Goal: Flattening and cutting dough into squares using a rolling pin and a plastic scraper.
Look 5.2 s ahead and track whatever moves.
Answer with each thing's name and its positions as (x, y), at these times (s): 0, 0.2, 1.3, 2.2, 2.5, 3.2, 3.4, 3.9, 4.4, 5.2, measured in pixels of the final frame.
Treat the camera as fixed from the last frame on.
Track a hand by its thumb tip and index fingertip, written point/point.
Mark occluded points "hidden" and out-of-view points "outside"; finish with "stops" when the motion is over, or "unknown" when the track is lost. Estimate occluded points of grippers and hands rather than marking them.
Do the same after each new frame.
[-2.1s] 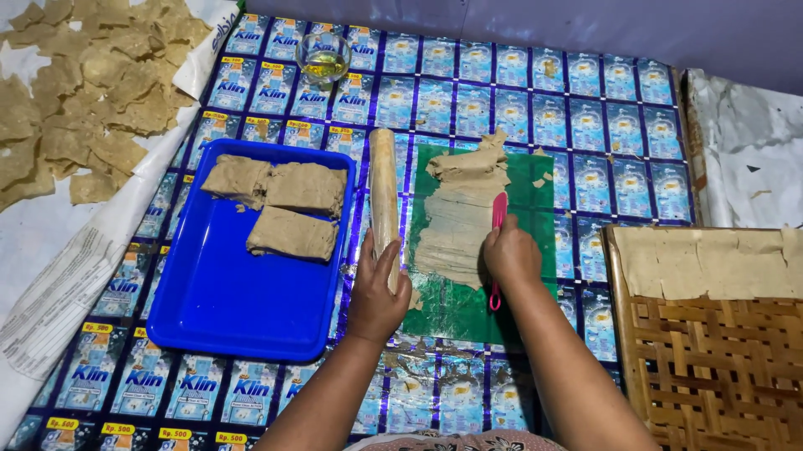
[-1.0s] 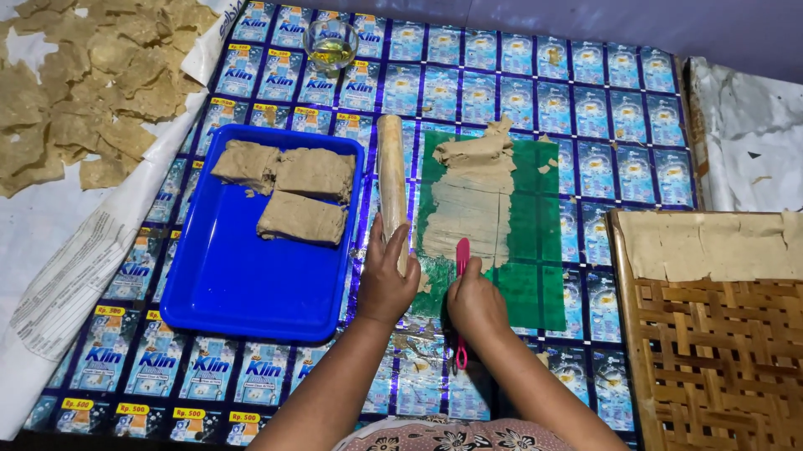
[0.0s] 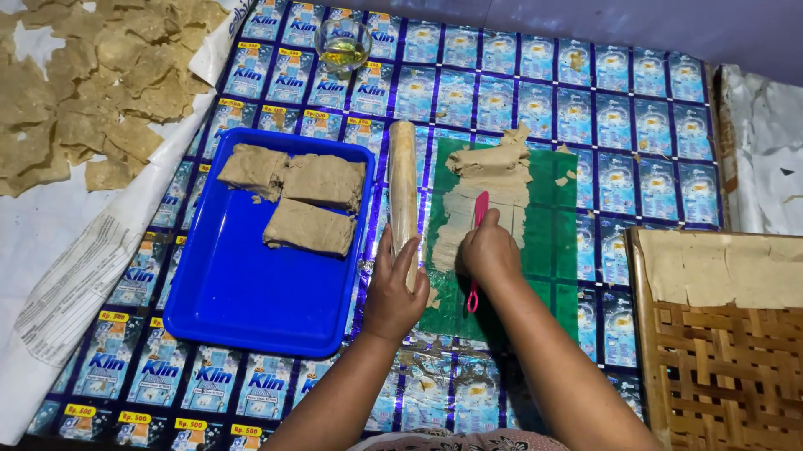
pink plastic scraper: (479, 225) (486, 222) (544, 236) (517, 328) (473, 322) (498, 283) (551, 245) (543, 220) (522, 210) (505, 184)
left hand: (420, 270)/(419, 238) (421, 271)/(420, 240) (416, 275)/(417, 244) (408, 277)/(407, 242) (411, 277)/(411, 247) (426, 283)/(429, 273) (424, 283)/(428, 273) (421, 282)/(428, 270) stops
right hand: (479, 230)/(487, 225) (488, 226)/(497, 223) (550, 253)/(534, 228) (518, 319)/(507, 329) (463, 328)/(464, 335) (508, 304)/(503, 291) (558, 258)/(563, 254) (548, 228)/(554, 227) (533, 219)/(532, 217) (517, 194)/(517, 191)

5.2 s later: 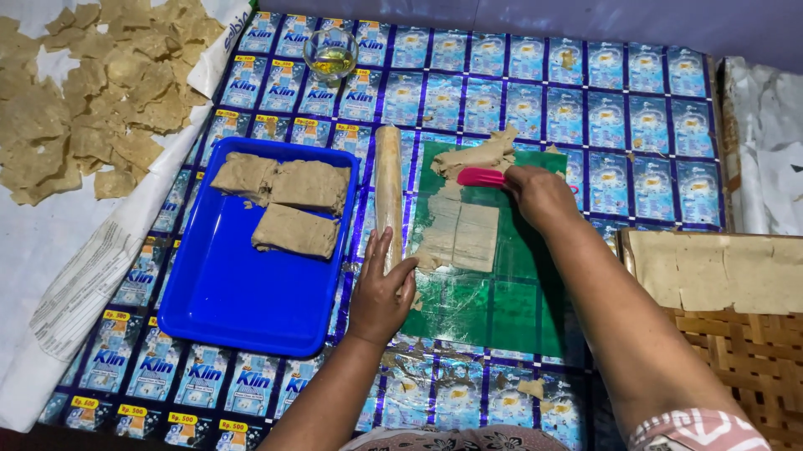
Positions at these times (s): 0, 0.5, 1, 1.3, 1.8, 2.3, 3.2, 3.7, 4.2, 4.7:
pink plastic scraper: (502, 180) (531, 222) (508, 241) (490, 264) (538, 264) (556, 262) stops
thin cut dough square: (476, 237) (476, 237) (482, 238) (470, 248) (451, 263) (495, 307) (684, 309) (683, 326) (692, 329) (679, 330)
left hand: (409, 274)/(415, 262) (420, 268)/(407, 240) (438, 226)/(453, 228) (417, 230)/(452, 234) (399, 240)/(438, 245) (481, 249)/(490, 277) (532, 319)/(537, 292) (535, 329)/(542, 303) (535, 333)/(541, 305) (532, 333)/(535, 306)
right hand: (512, 190)/(512, 186) (534, 226)/(541, 229) (512, 247)/(518, 250) (506, 284)/(500, 268) (537, 292)/(550, 273) (549, 284)/(511, 288) (749, 326)/(715, 313) (742, 369)/(716, 355) (757, 357)/(727, 346) (771, 374)/(727, 351)

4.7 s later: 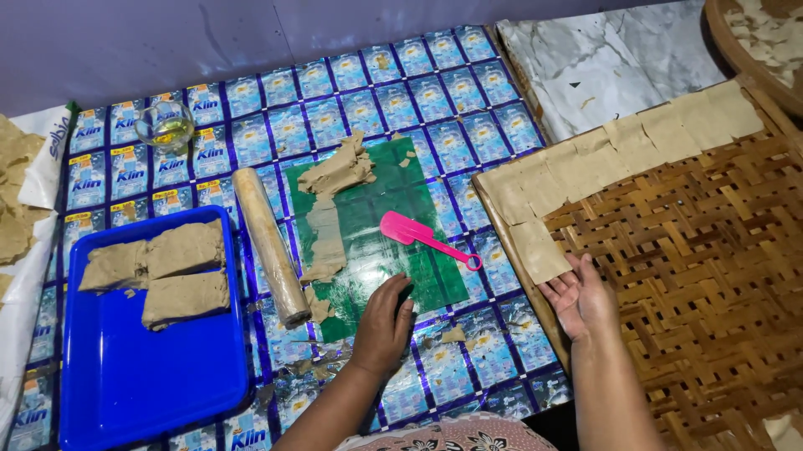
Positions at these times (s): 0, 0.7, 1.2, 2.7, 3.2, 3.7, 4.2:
pink plastic scraper: (427, 238) (423, 234) (337, 263) (298, 99) (298, 99) (298, 99) (357, 156)
large piece of tan dough: (336, 173) (336, 173) (336, 173) (332, 180) (331, 197) (346, 198) (357, 198)
left hand: (412, 304)/(408, 281) (331, 299)/(324, 280) (330, 307)/(301, 285) (318, 191)/(303, 160) (314, 205)/(312, 197) (346, 199)/(335, 166) (353, 209)/(339, 181)
right hand: (589, 258)/(565, 256) (446, 250)/(429, 234) (364, 271)/(350, 262) (331, 158)/(315, 144) (339, 203)/(325, 183) (351, 205)/(342, 185) (400, 202)/(415, 194)

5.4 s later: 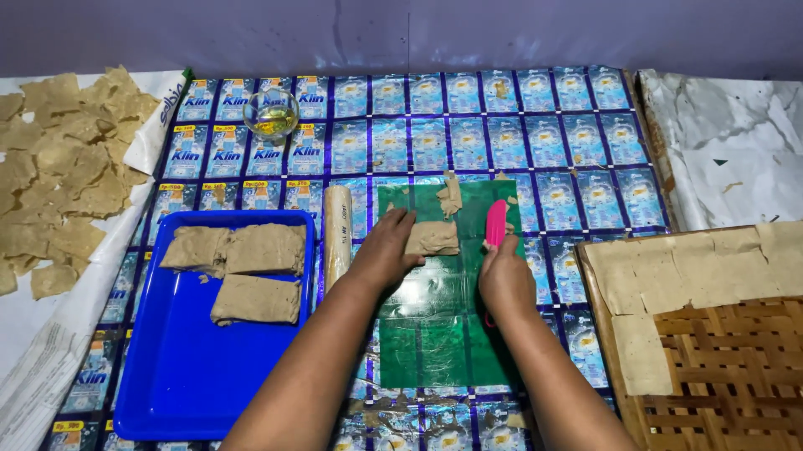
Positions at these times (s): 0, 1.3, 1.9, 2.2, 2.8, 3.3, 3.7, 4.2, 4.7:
pink plastic scraper: (494, 243) (497, 249) (448, 191) (499, 210) hidden hidden hidden (515, 234) (515, 234)
wooden rolling pin: (338, 257) (338, 257) (338, 257) (337, 245) (378, 283) (423, 219) (424, 223) (424, 242) (426, 203)
small clump of dough scraps: (449, 195) (449, 195) (431, 198) (415, 172) stops
left hand: (422, 264)/(413, 215) (408, 213)/(400, 190) (427, 200)/(428, 196) (371, 229)/(357, 187) (401, 298)/(404, 254) (411, 204)/(388, 182) (407, 203)/(385, 177) (403, 240)/(390, 217) (398, 156)/(380, 137)
right hand: (491, 251)/(503, 250) (469, 264)/(506, 244) (444, 208)/(446, 205) (476, 221)/(503, 198) (462, 239)/(454, 223) (457, 197)/(471, 210) (460, 205)/(464, 176) (457, 237)/(472, 207) (457, 164)/(466, 139)

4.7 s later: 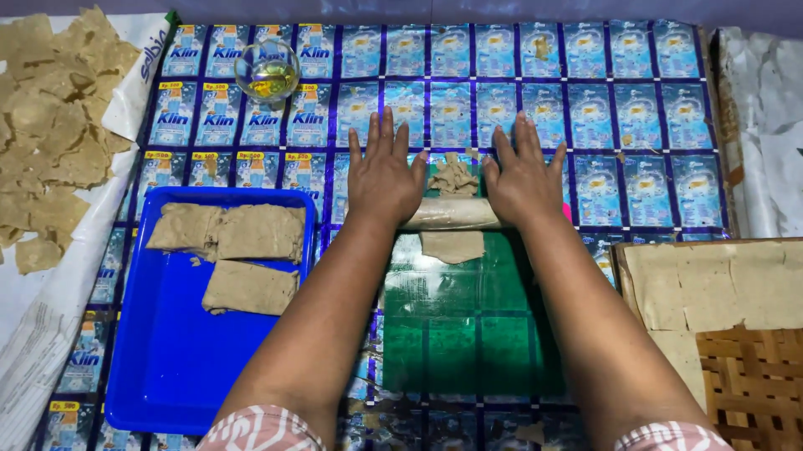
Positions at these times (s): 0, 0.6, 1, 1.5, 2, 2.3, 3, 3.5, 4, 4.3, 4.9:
wooden rolling pin: (453, 213) (446, 251) (444, 225) (440, 268) (440, 225) (439, 231) (441, 257) (440, 285) (441, 254) (438, 281) (441, 258)
large piece of tan dough: (453, 234) (442, 228) (446, 245) (439, 239) (441, 249) (439, 238) (442, 241) (448, 245) (442, 239) stops
left hand: (423, 151)/(404, 127) (417, 246)/(406, 208) (407, 189)/(394, 151) (406, 280)/(395, 246) (408, 194)/(394, 164) (406, 212)/(403, 186) (401, 227)/(397, 196) (403, 283)/(398, 249) (402, 229)/(396, 197) (401, 284)/(396, 250) (411, 233)/(398, 207)
right hand: (487, 160)/(498, 131) (473, 252)/(495, 211) (473, 187)/(484, 151) (473, 284)/(494, 242) (464, 189)/(479, 159) (465, 214)/(484, 180) (477, 218)/(487, 193) (475, 288)/(497, 248) (474, 221)/(486, 191) (473, 282)/(489, 241) (473, 234)/(495, 203)

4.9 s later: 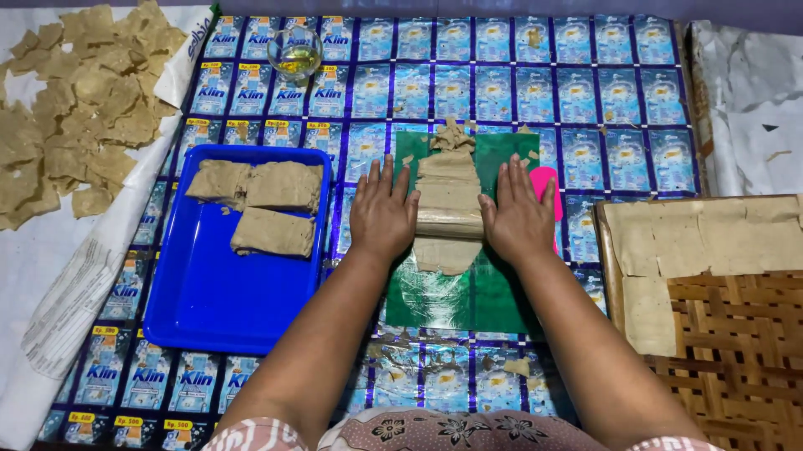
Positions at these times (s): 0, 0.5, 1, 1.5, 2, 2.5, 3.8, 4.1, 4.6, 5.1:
wooden rolling pin: (448, 223) (442, 259) (445, 193) (450, 199) (448, 257) (445, 215) (452, 242) (455, 254) (463, 261) (462, 276)
large piece of tan dough: (448, 207) (447, 208) (445, 219) (449, 220) (451, 209) (446, 206) (457, 216) (456, 224) (465, 226) (465, 230)
left hand: (419, 193)/(406, 169) (405, 284)/(397, 244) (412, 141)/(396, 112) (412, 169)/(409, 128) (413, 289)/(408, 251) (418, 203)/(408, 167) (416, 228)/(406, 230) (418, 239)/(413, 214) (430, 254)/(419, 222) (426, 285)/(417, 247)
right hand: (481, 196)/(503, 167) (474, 288)/(497, 247) (485, 148)/(500, 115) (481, 160)/(502, 123) (482, 280)/(502, 237) (470, 201)/(498, 162) (492, 242)/(500, 223) (491, 237)/(510, 205) (500, 251)/(526, 217) (501, 277)/(527, 239)

